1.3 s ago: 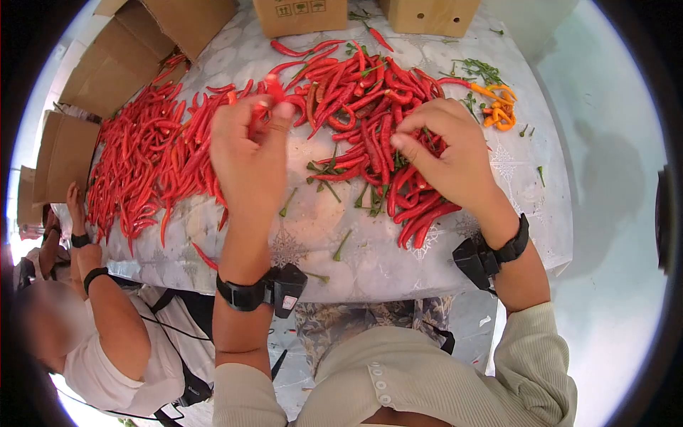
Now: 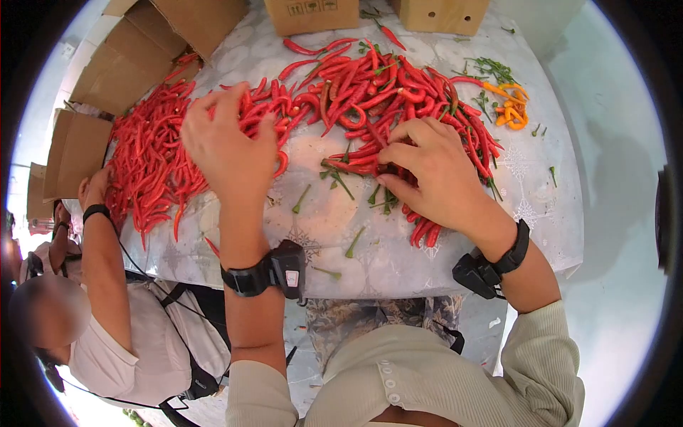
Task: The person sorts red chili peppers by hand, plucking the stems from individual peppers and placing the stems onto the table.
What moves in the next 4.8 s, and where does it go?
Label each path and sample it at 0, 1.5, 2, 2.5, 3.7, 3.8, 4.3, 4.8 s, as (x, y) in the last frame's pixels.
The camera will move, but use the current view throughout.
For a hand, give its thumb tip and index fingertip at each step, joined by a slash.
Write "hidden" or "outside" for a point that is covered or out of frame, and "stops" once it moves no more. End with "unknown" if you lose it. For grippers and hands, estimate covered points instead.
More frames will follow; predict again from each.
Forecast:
bunch of red chili peppers: hidden hidden (361, 175) (362, 174) (332, 109) (340, 112) (339, 137) (354, 159)
left hand: (262, 116)/(245, 91) (366, 168)/(357, 145) (363, 180)/(359, 161) (364, 181)/(360, 162) (334, 121)/(329, 105) (335, 126)/(331, 108) (336, 159)/(334, 125) (348, 181)/(352, 144)
right hand: (390, 181)/(390, 163) (409, 136)/(418, 120) (413, 134)/(419, 114) (419, 129)/(422, 111) (399, 157)/(399, 137) (399, 157)/(399, 140) (400, 160)/(396, 147) (398, 157)/(398, 148)

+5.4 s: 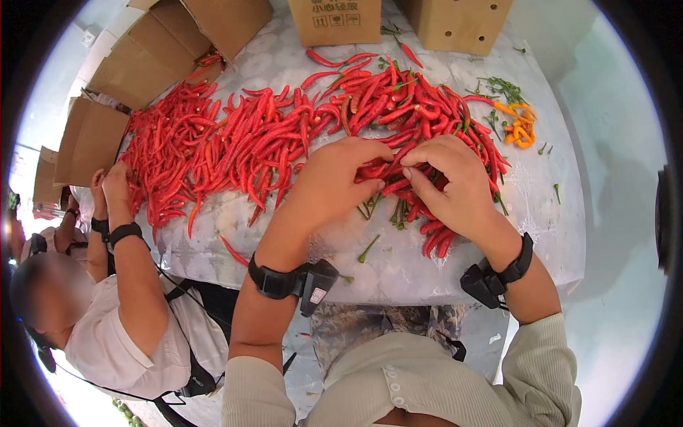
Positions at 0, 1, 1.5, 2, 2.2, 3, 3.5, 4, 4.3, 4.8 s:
bunch of red chili peppers: (374, 170) (369, 154) (231, 111) hidden hidden hidden hidden hidden hidden hidden
red chili pepper: hidden hidden (422, 115) (392, 160) (389, 158) (405, 175) (408, 174) (357, 124) (360, 128) (377, 140)
green chili stem: hidden hidden (473, 128) (426, 156) (425, 153) (424, 170) (426, 167) hidden hidden hidden
left hand: (377, 183)/(386, 155) (382, 163)/(387, 143) (249, 113)/(232, 98) (407, 167)/(402, 148) (404, 162)/(401, 150) (414, 177)/(414, 177) (410, 176)/(414, 175) (360, 126)/(373, 131) (368, 128)/(376, 136) (398, 138)/(404, 135)
right hand: (412, 173)/(413, 164) (412, 176)/(414, 158) (456, 127)/(462, 119) (419, 161)/(419, 145) (421, 158)/(420, 145) (426, 164)/(423, 164) (431, 156)/(424, 163) (472, 123)/(476, 109) (436, 161)/(439, 146) (427, 153)/(430, 145)

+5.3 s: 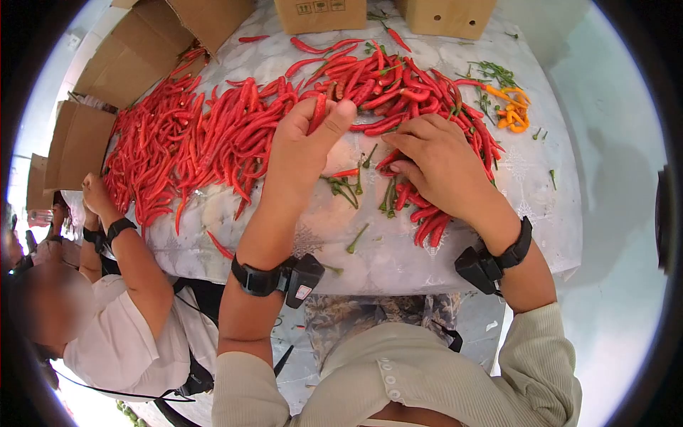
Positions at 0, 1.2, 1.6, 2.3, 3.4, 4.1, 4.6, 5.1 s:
red chili pepper: (318, 112) (343, 128) (353, 140) (325, 130) hidden hidden hidden hidden
red chili pepper: (329, 110) (353, 137) (362, 150) (329, 146) hidden hidden hidden hidden
red chili pepper: hidden hidden hidden hidden hidden (364, 111) (335, 104) hidden
left hand: (341, 101)/(347, 111) (379, 145)/(370, 129) (393, 169)/(385, 142) (328, 96)/(340, 99) (372, 132)/(371, 118) (375, 125)/(378, 114) (332, 102)/(323, 93) (348, 125)/(338, 94)
right hand: (400, 164)/(391, 142) (412, 150)/(410, 134) (400, 161)/(397, 141) (410, 160)/(395, 147) (391, 137)/(387, 126) (385, 123)/(379, 104) (373, 155)/(383, 131) (396, 134)/(400, 121)

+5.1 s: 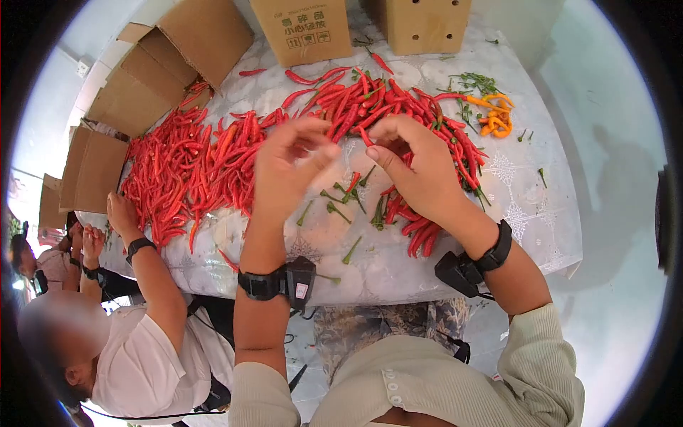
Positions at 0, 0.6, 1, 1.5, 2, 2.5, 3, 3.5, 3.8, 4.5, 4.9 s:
red chili pepper: (366, 138) (248, 110) hidden hidden hidden hidden hidden hidden hidden hidden hidden
handful of red chili peppers: (336, 107) (336, 107) (342, 102) (336, 124) (242, 111) hidden hidden hidden hidden hidden hidden
bunch of red chili peppers: hidden (320, 77) (320, 77) (320, 77) (320, 77) (324, 77) (340, 86) (352, 131) (357, 129) (299, 138) (218, 95)
left hand: (333, 149)/(323, 123) (271, 116)/(271, 115) (357, 133)/(343, 83) (330, 146)/(329, 112) (252, 126)/(237, 108) (314, 86)/(309, 68) (336, 92)/(329, 86) (345, 116)/(360, 105) (348, 123)/(356, 114) (282, 105)/(286, 106) (235, 96)/(230, 101)
right hand: (373, 152)/(376, 141) (385, 157)/(383, 149) (387, 166)/(386, 158) (385, 157)/(378, 136) (389, 162)/(387, 138) (391, 162)/(386, 138) (390, 164)/(383, 136) (377, 153)/(375, 114) (380, 139)/(375, 116) (378, 140)/(379, 129) (376, 146)/(375, 138)

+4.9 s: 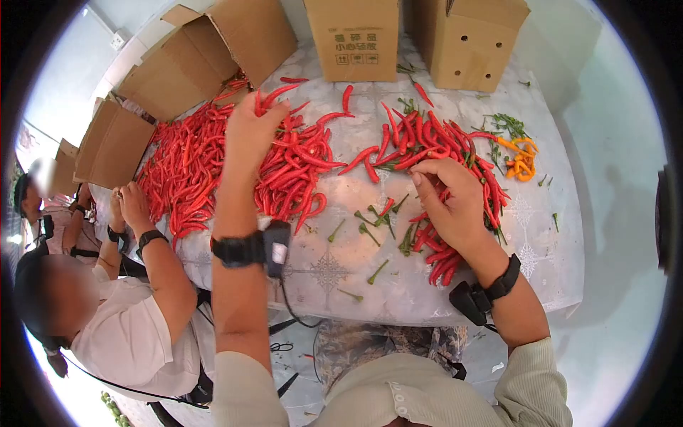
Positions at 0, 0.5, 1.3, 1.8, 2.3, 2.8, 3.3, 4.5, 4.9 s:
bunch of red chili peppers: (269, 100) (270, 119) hidden hidden hidden hidden hidden hidden hidden
red chili pepper: hidden hidden (417, 160) (410, 174) (401, 162) (282, 119) hidden hidden hidden
slender red chili pepper: hidden hidden (387, 169) (391, 191) (379, 182) (265, 140) (390, 194) (364, 178) (368, 181)
green chili stem: hidden hidden (446, 165) (440, 173) (483, 128) hidden hidden hidden hidden
left hand: (285, 105)/(278, 108) (274, 133)/(275, 129) (410, 167)/(421, 169) (408, 176)/(417, 171) (392, 161)/(404, 163) (282, 117)/(287, 109) (403, 169)/(424, 184) (404, 178)/(413, 174) (408, 183)/(415, 181)
right hand: (419, 179)/(419, 172) (420, 179)/(420, 172) (430, 171)/(423, 166) (429, 173)/(427, 176) (485, 137)/(483, 135) (469, 149)/(475, 132) (418, 182)/(418, 166) (426, 179)/(426, 174) (428, 180)/(425, 181)

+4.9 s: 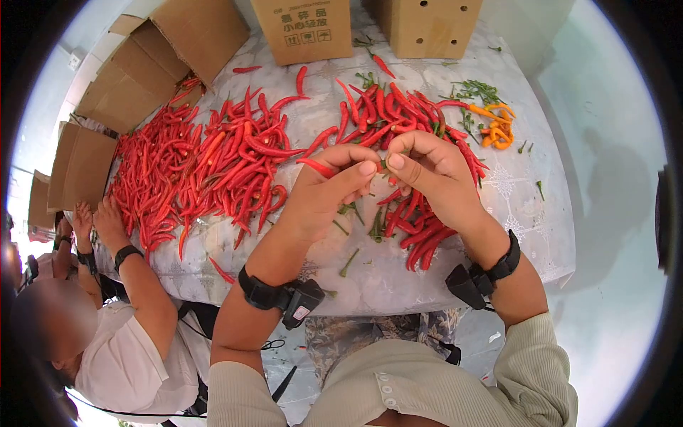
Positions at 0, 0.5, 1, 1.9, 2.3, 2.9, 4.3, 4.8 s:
red chili pepper: hidden hidden hidden hidden (318, 149) (366, 151) (352, 174) (255, 140)
green chili stem: hidden hidden hidden hidden (355, 143) (408, 151) (410, 141) hidden
left hand: (366, 164)/(376, 161) (363, 165)/(375, 162) (367, 170)/(376, 169) (206, 123)/(202, 117) (259, 120)/(324, 98) (349, 149)/(346, 128) (365, 174)/(367, 163) (269, 126)/(257, 115)
right hand: (388, 159)/(386, 159) (384, 164)/(385, 161) (386, 167)/(382, 167) (471, 106)/(477, 99) (375, 172)/(379, 142) (391, 158)/(395, 146) (417, 134)/(406, 139) (419, 119)/(420, 108)

